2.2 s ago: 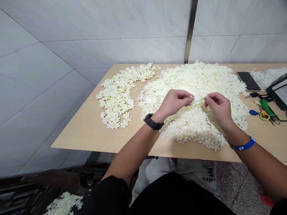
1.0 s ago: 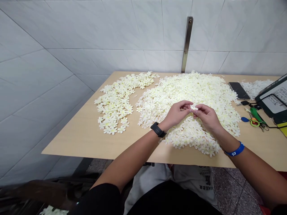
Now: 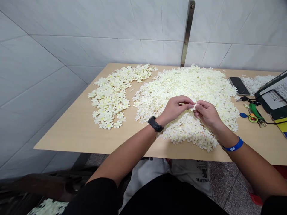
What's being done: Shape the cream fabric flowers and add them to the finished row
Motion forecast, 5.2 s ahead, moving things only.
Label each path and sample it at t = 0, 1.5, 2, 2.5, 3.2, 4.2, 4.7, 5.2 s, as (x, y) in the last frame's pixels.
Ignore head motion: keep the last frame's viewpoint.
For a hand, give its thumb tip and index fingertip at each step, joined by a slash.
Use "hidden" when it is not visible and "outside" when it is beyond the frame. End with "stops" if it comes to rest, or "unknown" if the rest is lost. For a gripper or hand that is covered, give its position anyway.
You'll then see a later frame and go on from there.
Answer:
left hand: (194, 106)/(194, 106) (191, 103)/(192, 105) (190, 103)/(191, 107) (192, 104)/(193, 107) (184, 94)/(186, 94) (190, 101)/(191, 104) (180, 89)/(179, 92) (190, 100)/(190, 96)

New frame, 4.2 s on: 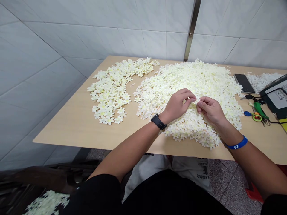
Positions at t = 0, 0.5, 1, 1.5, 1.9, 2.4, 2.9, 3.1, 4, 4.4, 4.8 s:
cream fabric flower: (197, 101) (199, 99) (198, 98) (198, 100) (200, 101) (198, 101) (186, 87) (181, 88) hidden hidden hidden
cream fabric flower: hidden hidden hidden hidden hidden hidden hidden hidden hidden (143, 79) (173, 76)
left hand: (194, 98)/(195, 101) (184, 85)/(183, 88) (194, 97)/(194, 92) (188, 93)/(189, 96) (198, 102)/(201, 101) (196, 99)/(197, 102) (185, 87)/(184, 86) (187, 89)/(185, 83) (122, 80)/(119, 74) (143, 79)/(143, 76) (177, 74)/(174, 81)
right hand: (196, 102)/(198, 104) (197, 101)/(200, 103) (197, 100)/(200, 102) (198, 101)/(200, 101) (199, 101)/(199, 103) (197, 102)/(200, 106) (199, 101)/(202, 98) (200, 100)/(203, 101) (207, 99)/(203, 97) (209, 98)/(205, 95) (212, 97)/(207, 95)

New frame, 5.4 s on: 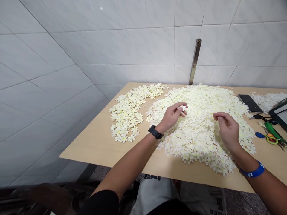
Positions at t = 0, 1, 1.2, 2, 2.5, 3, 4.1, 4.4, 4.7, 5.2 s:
cream fabric flower: (184, 108) (172, 102) (173, 103) (172, 103) (175, 106) (172, 103) (197, 118) (199, 119) (201, 120) (202, 121)
left hand: (186, 106)/(187, 105) (175, 103)/(176, 98) (177, 105)/(177, 102) (176, 101)/(176, 99) (178, 99)/(176, 106) (177, 103)/(176, 103) (199, 119)/(202, 120) (198, 122)/(202, 119) (198, 123)/(203, 117) (198, 121)/(198, 123)
right hand: (219, 117)/(214, 116) (206, 121)/(202, 121) (208, 119)/(206, 120) (208, 119)/(206, 116) (203, 123)/(202, 125) (205, 121)/(202, 117) (199, 122)/(199, 120) (202, 121)/(204, 120) (199, 124)/(201, 120) (199, 124)/(200, 122)

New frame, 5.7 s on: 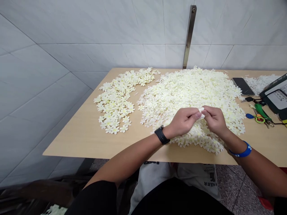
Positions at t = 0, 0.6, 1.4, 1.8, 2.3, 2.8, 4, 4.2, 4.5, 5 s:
cream fabric flower: (201, 112) (200, 111) (201, 111) (198, 109) (201, 107) (199, 102) (199, 104) (197, 106) stops
left hand: (202, 111)/(188, 119) (200, 108)/(190, 118) (203, 108)/(192, 118) (203, 105)/(191, 116) (202, 104)/(191, 114) (198, 105)/(198, 102) (196, 106)/(197, 104) (195, 106)/(196, 105) (195, 107)/(196, 109) (194, 106)/(195, 108)
right hand: (200, 110)/(208, 120) (199, 108)/(205, 120) (202, 107)/(208, 120) (199, 108)/(206, 120) (204, 106)/(210, 118) (200, 106)/(198, 110) (201, 105)/(197, 107) (199, 106)/(194, 110) (195, 109)/(197, 108) (197, 109)/(197, 108)

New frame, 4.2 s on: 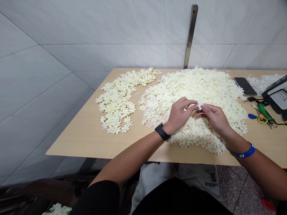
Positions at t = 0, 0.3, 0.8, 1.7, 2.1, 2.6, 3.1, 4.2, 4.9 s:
left hand: (198, 106)/(198, 105) (197, 107)/(198, 109) (196, 106)/(197, 108) (197, 106)/(197, 109) (196, 105)/(195, 108) (198, 107)/(198, 108) (190, 102)/(191, 101) (196, 105)/(196, 105) (195, 106)/(196, 107)
right hand: (201, 106)/(196, 110) (197, 109)/(199, 109) (199, 109)/(199, 108) (198, 112)/(199, 109) (198, 110)/(199, 109) stops

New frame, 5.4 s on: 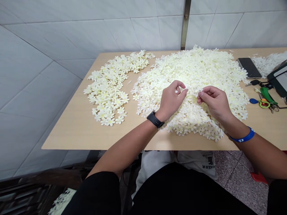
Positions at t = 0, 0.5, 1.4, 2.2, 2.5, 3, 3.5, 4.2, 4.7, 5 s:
cream fabric flower: (198, 93) (199, 91) (196, 93) (196, 92) (196, 93) (194, 91) (196, 93) (167, 75) (194, 93) hidden
left hand: (187, 89)/(186, 91) (191, 89)/(190, 91) (195, 93)/(195, 95) (193, 91)/(194, 92) (196, 93)/(195, 95) (192, 90)/(192, 93) (196, 91)/(194, 93) (174, 73)/(172, 65) (197, 97)/(200, 88) (197, 95)/(198, 83)
right hand: (197, 93)/(200, 95) (201, 89)/(203, 93) (196, 95)/(198, 97) (199, 93)/(199, 93) (197, 95)/(197, 96) (201, 90)/(203, 95) (197, 94)/(198, 97) (209, 88)/(206, 86) (197, 96)/(197, 95) (206, 89)/(206, 84)

